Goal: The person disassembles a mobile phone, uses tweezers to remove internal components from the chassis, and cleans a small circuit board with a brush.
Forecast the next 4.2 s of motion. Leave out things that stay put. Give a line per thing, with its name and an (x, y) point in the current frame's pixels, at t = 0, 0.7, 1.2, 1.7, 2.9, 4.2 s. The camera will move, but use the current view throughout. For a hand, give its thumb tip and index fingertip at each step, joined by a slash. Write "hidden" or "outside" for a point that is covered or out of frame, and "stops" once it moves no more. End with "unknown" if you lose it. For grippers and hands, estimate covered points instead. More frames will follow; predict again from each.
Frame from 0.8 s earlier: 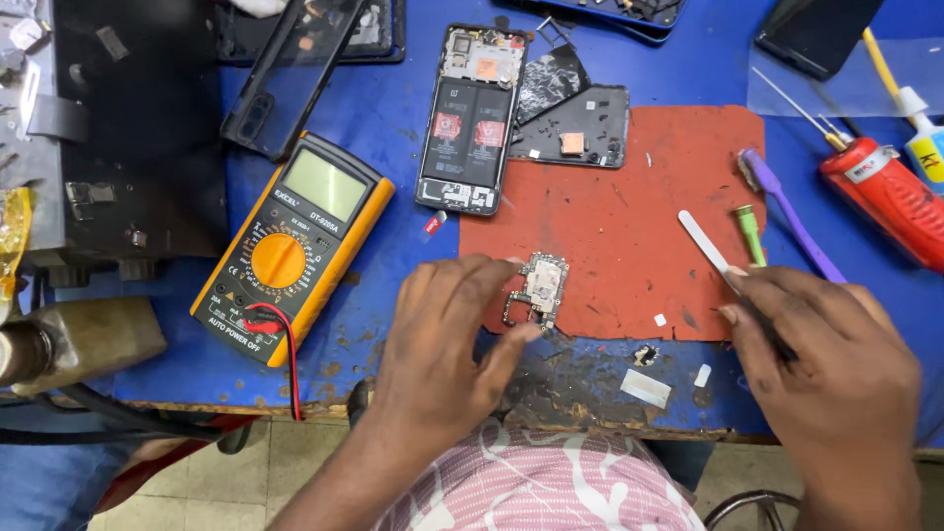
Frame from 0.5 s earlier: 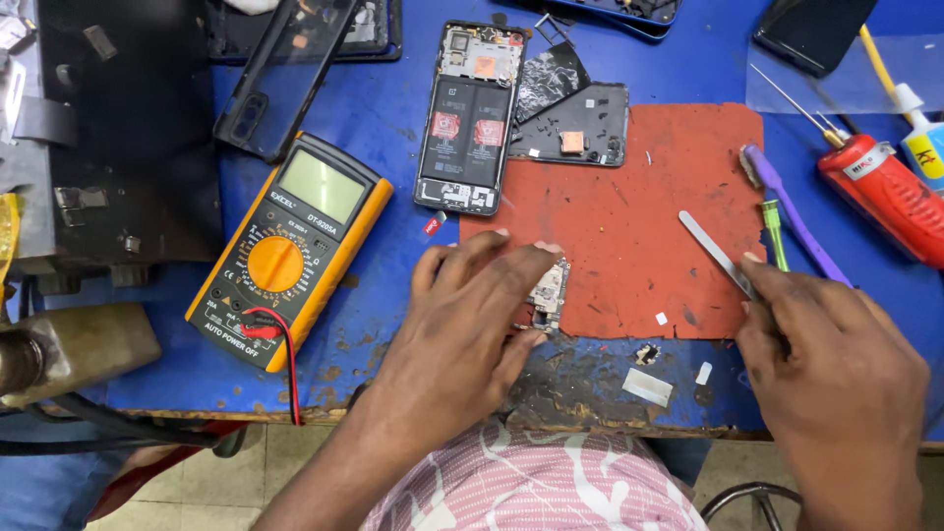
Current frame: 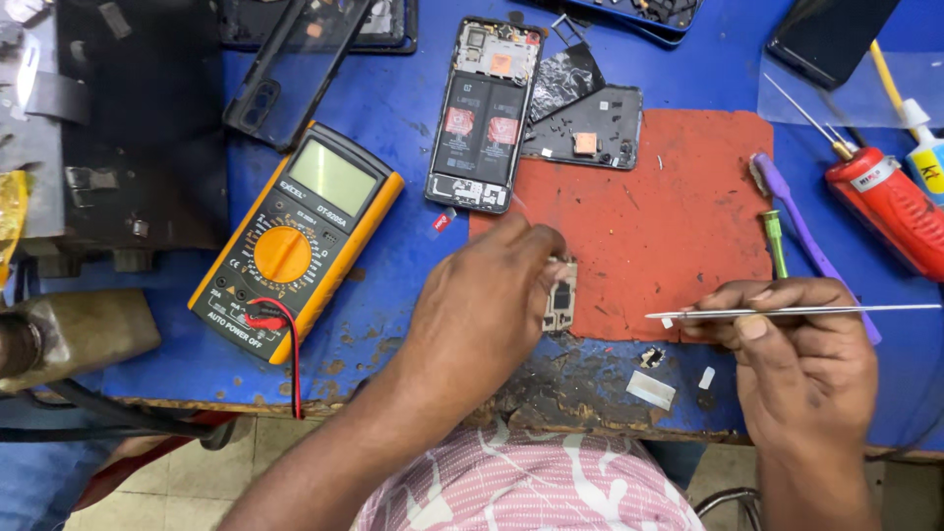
long metal tweezers: (794, 311) (779, 345) (723, 353) (721, 358) (719, 355) (739, 343)
left hand: (545, 271)/(553, 250) (541, 344)/(543, 247) (542, 345)/(535, 224) (539, 341)/(532, 222) (539, 343)/(531, 227) (541, 339)/(545, 233)
right hand: (759, 320)/(767, 314) (714, 345)/(732, 340) (650, 347)/(662, 328) (645, 350)/(661, 330) (641, 348)/(656, 327) (669, 329)/(688, 310)

